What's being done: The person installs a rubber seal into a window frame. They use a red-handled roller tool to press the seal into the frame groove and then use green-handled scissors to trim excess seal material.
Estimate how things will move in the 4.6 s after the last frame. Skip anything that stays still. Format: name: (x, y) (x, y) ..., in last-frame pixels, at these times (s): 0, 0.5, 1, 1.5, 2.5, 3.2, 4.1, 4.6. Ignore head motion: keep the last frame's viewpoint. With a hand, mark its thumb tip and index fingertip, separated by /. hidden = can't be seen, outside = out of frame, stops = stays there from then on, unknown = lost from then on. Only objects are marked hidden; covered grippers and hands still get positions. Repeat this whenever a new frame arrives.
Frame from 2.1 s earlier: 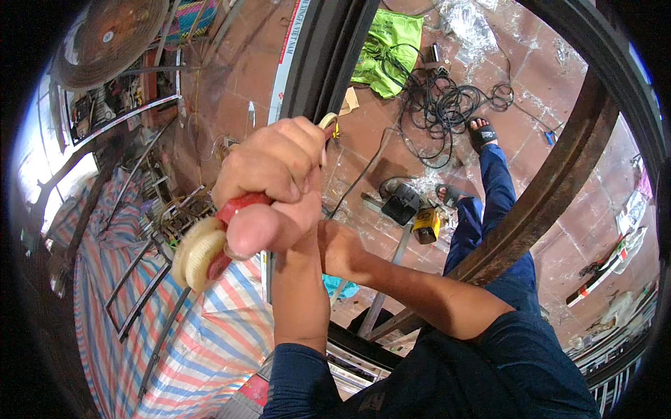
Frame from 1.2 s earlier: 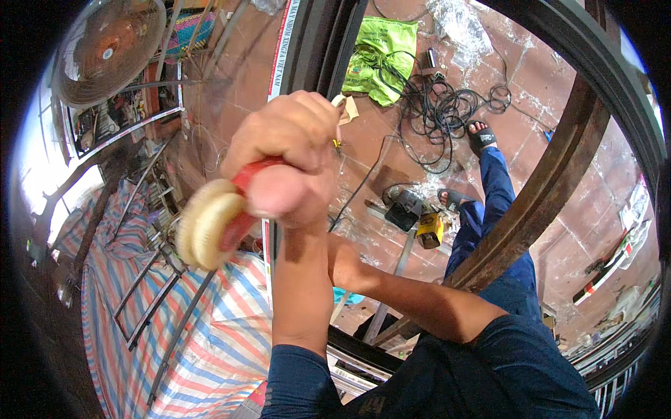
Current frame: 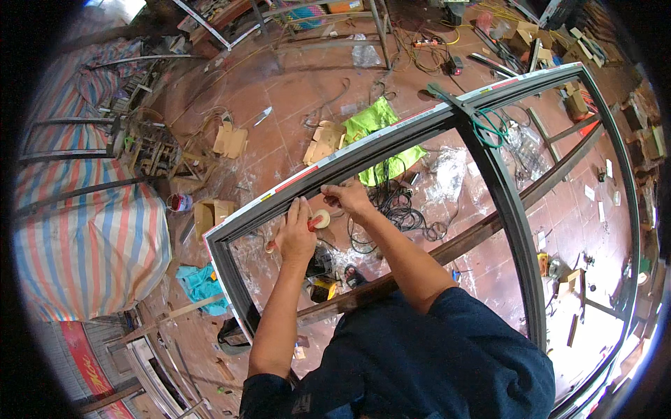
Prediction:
red-handled roller tool with cream wheels: (302, 228) (302, 230) (307, 229) (319, 228) (350, 204) (343, 170) (327, 180) (314, 183)
long black rubber seal strip: (327, 193) (399, 153) (374, 162) (336, 185) (311, 202) (310, 198) (305, 198) (304, 198)
left hand: (306, 224)/(303, 199) (307, 226)/(299, 201) (311, 223)/(304, 197) (328, 223)/(311, 197) (336, 227)/(313, 202) (317, 205)/(308, 196) stops
right hand: (322, 185)/(325, 192) (404, 145)/(406, 152) (450, 125)/(440, 131) (365, 168)/(359, 180) (369, 178)/(359, 173) (347, 154)/(345, 160) (321, 181)/(336, 182) (306, 182)/(325, 185)

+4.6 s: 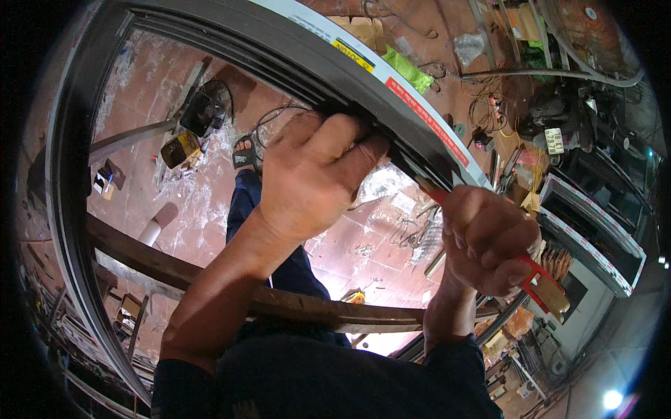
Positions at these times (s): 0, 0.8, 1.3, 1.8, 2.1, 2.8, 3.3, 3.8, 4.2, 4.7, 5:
red-handled roller tool with cream wheels: (491, 241) (503, 251) (509, 260) (368, 230) (381, 219) (457, 254) (469, 256) (434, 238) (380, 207) (383, 196) (377, 192)
long black rubber seal strip: (367, 128) (374, 128) (374, 133) (380, 153) (382, 157) (365, 152) (360, 149) (377, 155) (390, 155) (343, 126) (299, 106)
left hand: (368, 157)/(385, 135) (366, 155)/(382, 140) (352, 146)/(385, 134) (363, 157)/(382, 141) (354, 150)/(377, 139) (348, 141)/(364, 128) (349, 143)/(366, 134) (356, 146)/(371, 141) (357, 145)/(366, 139) (325, 152)/(319, 136) (241, 99)/(235, 95)
right hand: (530, 286)/(488, 261) (525, 284)/(499, 264) (537, 295)/(515, 279) (365, 225)/(402, 170) (377, 213)/(404, 173) (449, 249)/(483, 239) (459, 250)/(492, 254) (424, 228)/(465, 217) (376, 203)/(415, 169) (377, 196)/(408, 158) (370, 193)/(409, 158)

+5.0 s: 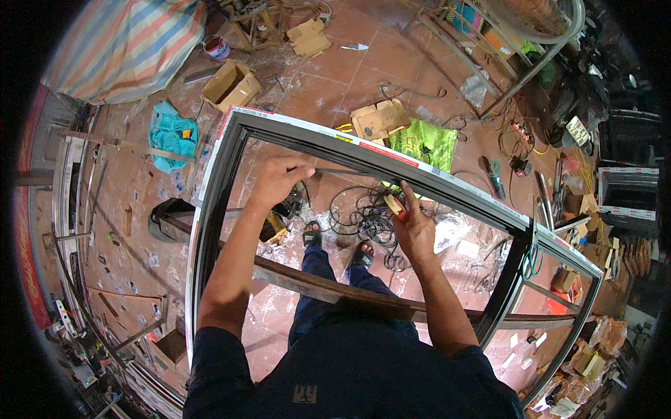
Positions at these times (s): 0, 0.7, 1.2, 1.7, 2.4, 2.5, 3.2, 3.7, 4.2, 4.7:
red-handled roller tool with cream wheels: (399, 212) (371, 210) (352, 200) (367, 193) (339, 156) (335, 153) (343, 151) (348, 140) (352, 138) (339, 148)
long black rubber seal strip: (341, 171) (342, 164) (340, 163) (339, 160) (333, 151) (333, 154) (281, 166) stops
left hand: (312, 170)/(309, 170) (321, 161)/(322, 154) (322, 165)/(325, 156) (324, 166)/(330, 157) stops
right hand: (398, 216)/(408, 184) (375, 214)/(381, 176) (361, 207)/(362, 167) (359, 200)/(366, 167) (334, 138)/(344, 148) (327, 141)/(340, 145) (330, 141)/(348, 155) (342, 106)/(347, 130) (349, 102)/(356, 131) (329, 121)/(345, 141)

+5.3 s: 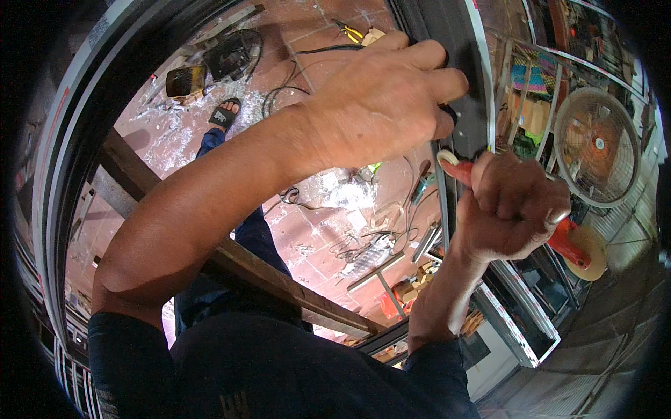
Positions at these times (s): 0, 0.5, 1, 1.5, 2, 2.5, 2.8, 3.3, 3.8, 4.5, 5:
red-handled roller tool with cream wheels: (519, 207) (513, 214) (513, 224) (508, 234) (508, 239) (512, 227) (514, 230) (507, 237) (508, 264) (503, 248) (502, 248)
long black rubber seal strip: (333, 48) (335, 50) (344, 80) (349, 78) (367, 87) (366, 86) (366, 86) (368, 85) (379, 93) stops
left hand: (422, 134)/(427, 128) (421, 134)/(427, 131) (425, 163)/(429, 152) (422, 164)/(426, 155) (430, 175)/(430, 165) (430, 175)/(428, 164) (436, 178)/(441, 160) (440, 179)/(457, 157) (429, 186)/(433, 178) (432, 181)/(435, 174) (437, 184)/(439, 176)
right hand: (562, 217)/(525, 211) (555, 223)/(525, 218) (560, 252)/(518, 228) (546, 250)/(515, 239) (551, 251)/(513, 240) (548, 239)/(518, 233) (552, 240)/(517, 230) (545, 247)/(513, 238) (545, 297)/(515, 276) (540, 261)/(507, 253) (539, 262)/(507, 254)

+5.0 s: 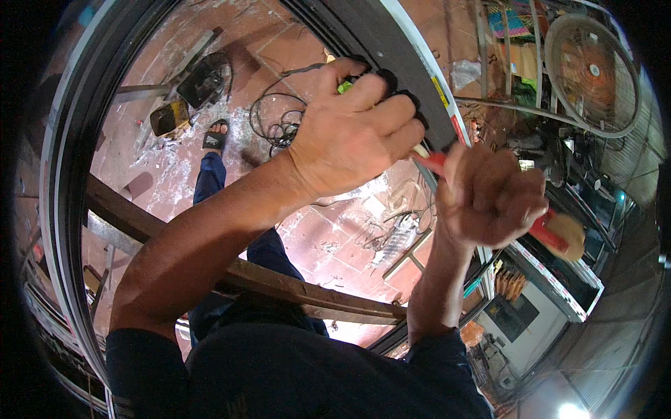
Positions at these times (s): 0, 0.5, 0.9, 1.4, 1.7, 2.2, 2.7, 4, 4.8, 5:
red-handled roller tool with cream wheels: (495, 196) (493, 191) (504, 227) (493, 222) (494, 222) (498, 206) (494, 205) (496, 191) (499, 230) (497, 224)
long black rubber seal strip: (309, 68) (307, 68) (329, 66) (339, 69) (336, 67) (335, 69) (389, 108) stops
left hand: (401, 142)/(401, 132) (408, 137)/(411, 125) (406, 154)/(413, 142) (413, 166)/(424, 140) (415, 154)/(423, 144) (414, 152)/(424, 145) (373, 113)/(381, 89) (356, 95)/(370, 87) (355, 88)/(369, 86) (351, 88)/(366, 85)
right hand: (546, 203)/(505, 203) (549, 199)/(502, 201) (557, 246)/(517, 237) (538, 231)/(498, 223) (535, 229)/(502, 226) (546, 213)/(506, 208) (545, 212)/(502, 210) (548, 192)/(503, 191) (530, 233)/(502, 227) (528, 231)/(501, 224)

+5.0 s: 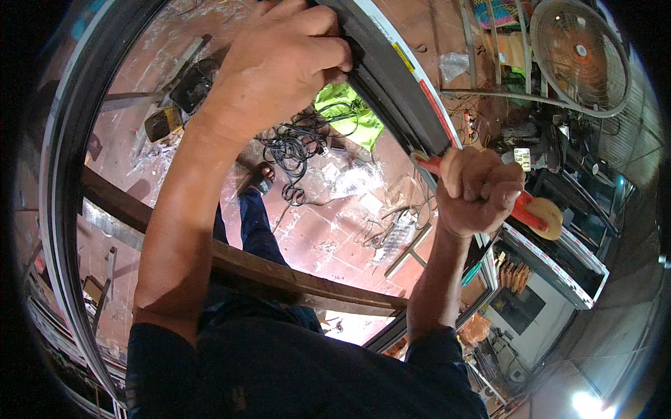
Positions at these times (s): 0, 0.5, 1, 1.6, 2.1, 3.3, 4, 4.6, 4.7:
red-handled roller tool with cream wheels: (482, 189) (488, 208) (489, 227) (401, 301) (369, 296) (373, 283) (139, 199) (225, 63) (255, 46)
long black rubber seal strip: (354, 80) (354, 80) (379, 116) (334, 71) (423, 186) (319, 65) (143, 205) (303, 61) (299, 59)
left hand: (321, 67)/(334, 62) (329, 71)/(338, 62) (361, 105)/(360, 88) (365, 162)/(395, 135) (417, 225)/(446, 212) (363, 145)/(389, 110) (175, 244)/(180, 221) (241, 92)/(238, 77) (267, 79)/(260, 76)
right hand: (515, 191)/(488, 190) (520, 211)/(492, 211) (513, 227)/(490, 227) (416, 296)/(405, 294) (365, 288)/(364, 285) (370, 279)/(363, 271) (161, 275)/(161, 217) (346, 70)/(323, 68) (342, 71)/(319, 65)

